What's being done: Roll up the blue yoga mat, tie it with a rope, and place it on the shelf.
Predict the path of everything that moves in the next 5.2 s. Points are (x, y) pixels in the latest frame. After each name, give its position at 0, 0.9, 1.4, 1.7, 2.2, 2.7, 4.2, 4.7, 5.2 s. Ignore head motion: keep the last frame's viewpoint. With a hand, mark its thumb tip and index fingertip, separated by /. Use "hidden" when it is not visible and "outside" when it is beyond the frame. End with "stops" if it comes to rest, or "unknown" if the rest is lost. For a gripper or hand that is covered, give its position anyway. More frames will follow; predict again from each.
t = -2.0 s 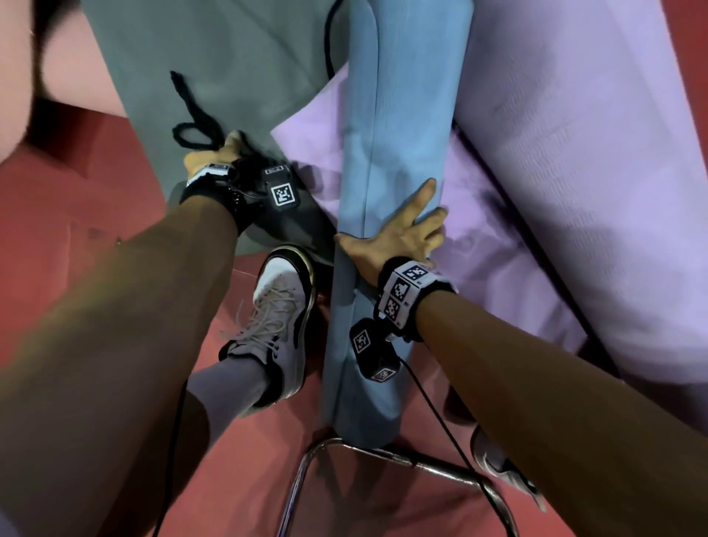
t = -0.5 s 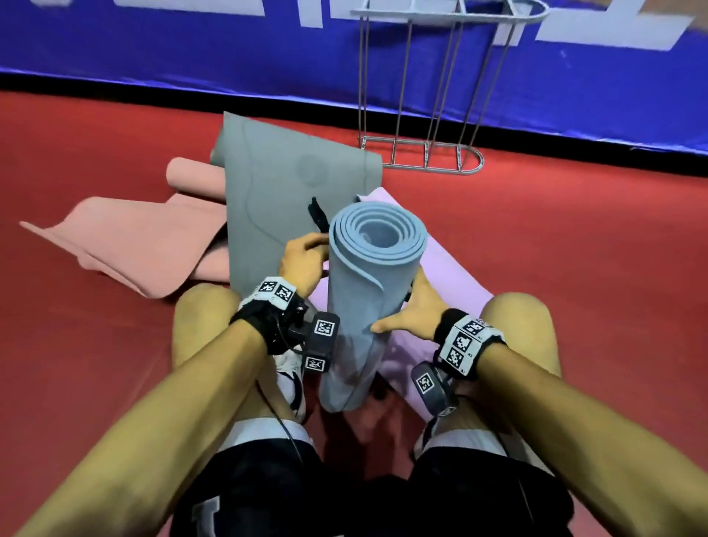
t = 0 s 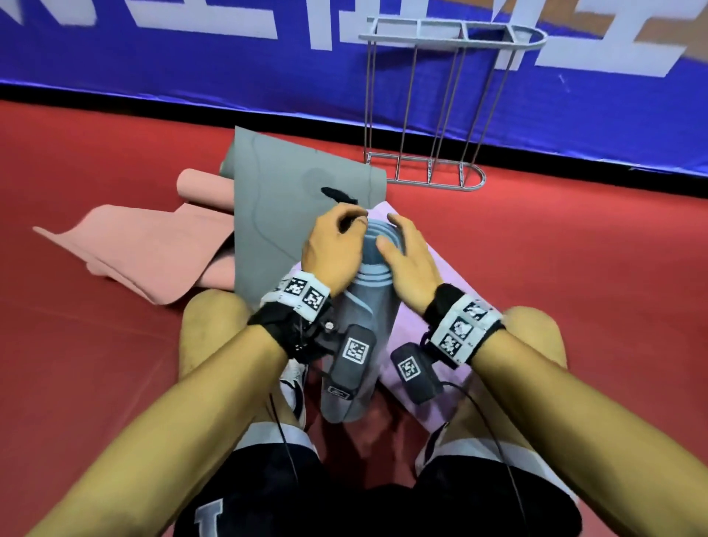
blue yoga mat: (371, 304) (379, 289) stops
black rope loop: (340, 199) (391, 189) (393, 197) (389, 201) (379, 223) (355, 203) (364, 218) (362, 225) (361, 227)
left hand: (362, 220)/(370, 215) (384, 209)/(374, 206) (379, 202)/(374, 213) (370, 225)/(384, 205) (350, 188)/(352, 205) (328, 206)/(332, 211) (317, 238)/(324, 234) (321, 237)/(325, 228) (314, 236)/(316, 230)
right hand: (379, 236)/(388, 216) (386, 205)/(400, 209) (424, 197)/(425, 197) (394, 187)/(403, 208) (373, 197)/(384, 217) (385, 208)/(400, 211) (398, 213)/(412, 213) (406, 222)/(404, 221) (403, 232)/(399, 217)

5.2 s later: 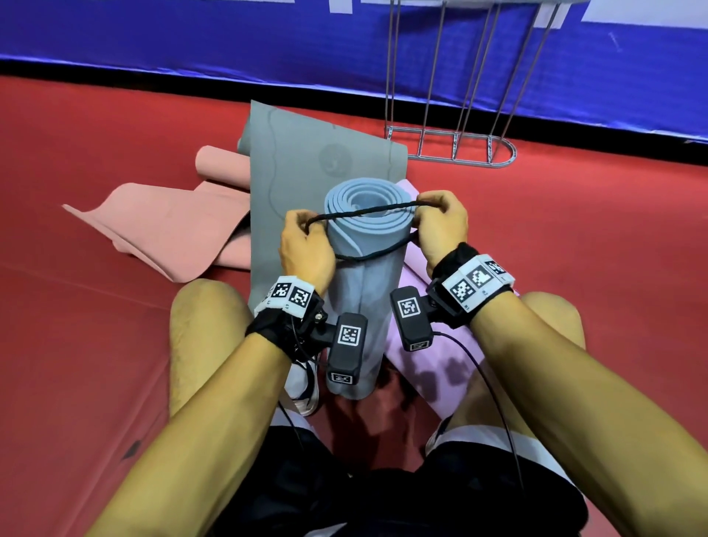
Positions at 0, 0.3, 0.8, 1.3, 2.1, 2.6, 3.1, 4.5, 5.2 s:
blue yoga mat: (363, 279) (363, 279) (363, 279) (363, 279) (363, 279) (363, 279) (363, 279) (406, 81) (487, 104)
black rope loop: (371, 209) (359, 206) (352, 203) (374, 283) (365, 270) (358, 301) (352, 320) (414, 132) (445, 103)
left hand: (321, 220)/(323, 213) (309, 220)/(319, 214) (312, 225)/(322, 228) (334, 261)/(345, 272) (331, 264)/(331, 266) (320, 297)/(319, 295) (316, 314)/(320, 314) (403, 95)/(357, 117) (460, 93)/(446, 145)
right hand: (416, 216)/(412, 199) (410, 221)/(397, 201) (379, 223)/(380, 226) (414, 262)/(418, 272) (403, 261)/(400, 257) (389, 297)/(388, 295) (382, 310)/(379, 302) (419, 201)/(463, 154) (473, 201)/(497, 111)

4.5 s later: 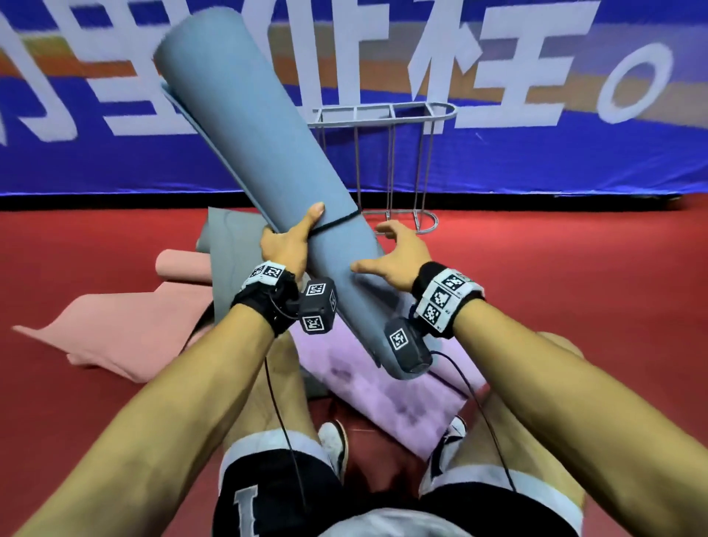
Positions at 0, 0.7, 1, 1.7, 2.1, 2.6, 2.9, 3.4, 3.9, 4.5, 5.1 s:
blue yoga mat: (313, 205) (380, 206) (387, 168) outside outside outside outside outside (528, 13) (534, 103) (474, 150)
black rope loop: (335, 223) (377, 155) (378, 78) outside outside outside outside outside outside (537, 78) (484, 131)
left hand: (322, 203)/(296, 217) (367, 192)/(368, 225) (362, 164)/(378, 190) outside outside outside outside (537, 12)/outside (515, 60)/(497, 59) (530, 134)/(518, 127) (464, 182)/(455, 169)
right hand: (347, 267)/(373, 232) (394, 262)/(395, 200) (400, 222)/(396, 175) outside outside outside outside outside (544, 49)/(521, 54) (547, 131)/(536, 124) (495, 183)/(485, 160)

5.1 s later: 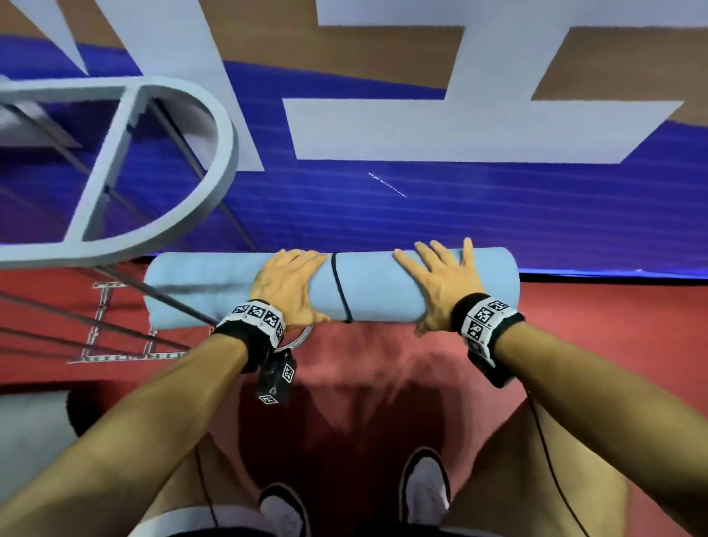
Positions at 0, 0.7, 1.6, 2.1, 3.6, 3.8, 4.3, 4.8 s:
blue yoga mat: (337, 287) (256, 303) (140, 313) (196, 306) stops
black rope loop: (340, 287) (250, 304) (142, 309) (191, 311) stops
left hand: (330, 326)/(322, 263) (255, 358)/(243, 359) (225, 341)/(230, 340) (166, 341)/(156, 343) (166, 315)/(160, 330) outside unknown
right hand: (413, 333)/(399, 248) (319, 334)/(310, 276) (202, 329)/(210, 289) (222, 266)/(213, 260) (343, 160)/(311, 224) (311, 92)/(304, 173) unknown

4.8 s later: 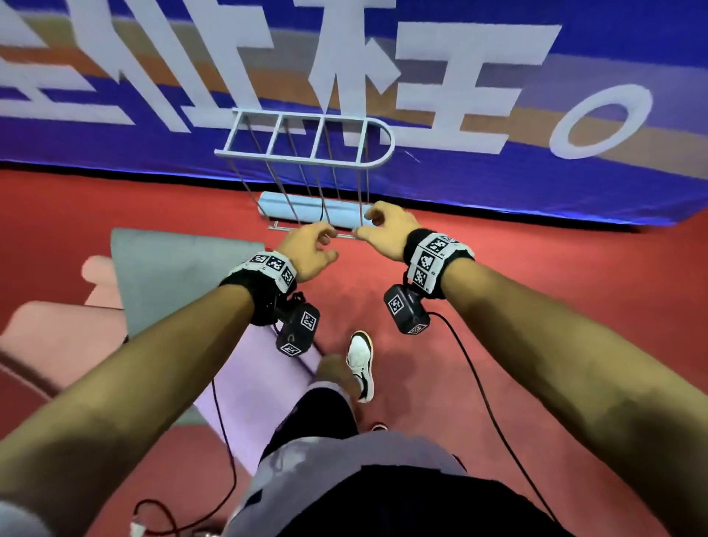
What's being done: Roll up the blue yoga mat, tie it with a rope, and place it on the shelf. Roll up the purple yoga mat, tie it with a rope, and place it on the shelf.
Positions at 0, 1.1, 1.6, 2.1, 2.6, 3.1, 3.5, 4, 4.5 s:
purple yoga mat: (260, 387) (260, 387) (260, 387) (260, 387) (267, 382) (214, 399) (184, 400) (169, 366) (194, 383)
left hand: (336, 254)/(334, 239) (184, 391)/(189, 381) (223, 401)/(224, 393) (272, 405)/(273, 405) (251, 400)/(256, 400) (152, 447)/(150, 447) (104, 437)/(105, 420) (61, 447)/(40, 426) (105, 440)/(93, 401)
right hand: (353, 230)/(365, 219) (220, 389)/(235, 387) (279, 408)/(280, 410) (319, 431)/(337, 435) (277, 432)/(281, 434) (215, 469)/(213, 471) (183, 451)/(188, 454) (176, 458)/(197, 439) (201, 499)/(214, 472)

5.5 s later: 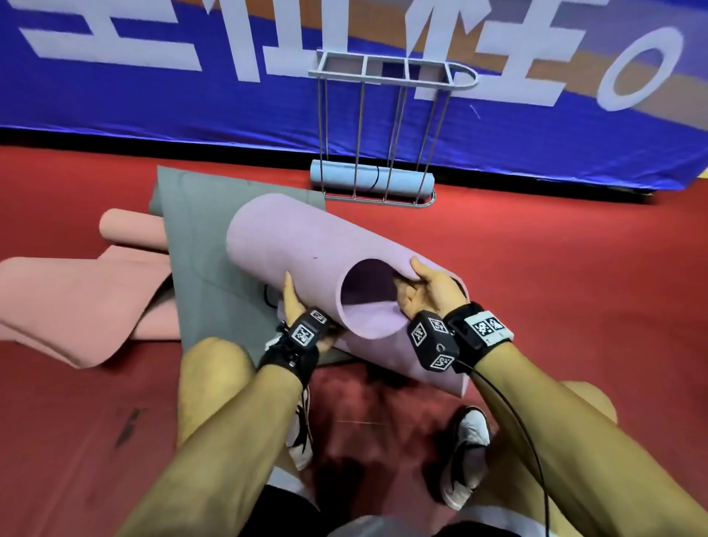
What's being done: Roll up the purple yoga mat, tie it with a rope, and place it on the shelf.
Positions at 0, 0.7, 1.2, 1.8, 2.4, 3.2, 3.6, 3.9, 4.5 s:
purple yoga mat: (337, 271) (416, 291) (416, 268) (463, 149) (408, 297) (403, 284) (397, 307) (392, 313) (388, 313)
left hand: (293, 269)/(328, 271) (371, 300)/(384, 241) (358, 250)/(407, 217) (454, 59)/(475, 65) (356, 354)/(371, 296) (366, 327)/(363, 297) (386, 388)/(378, 338) (382, 394)/(370, 364) (380, 391)/(362, 370)
right hand: (407, 260)/(395, 266) (442, 249)/(429, 177) (481, 247)/(482, 225) (575, 177)/(589, 159) (454, 369)/(462, 311) (425, 333)/(440, 310) (411, 385)/(419, 367) (407, 398)/(414, 380) (410, 405)/(423, 364)

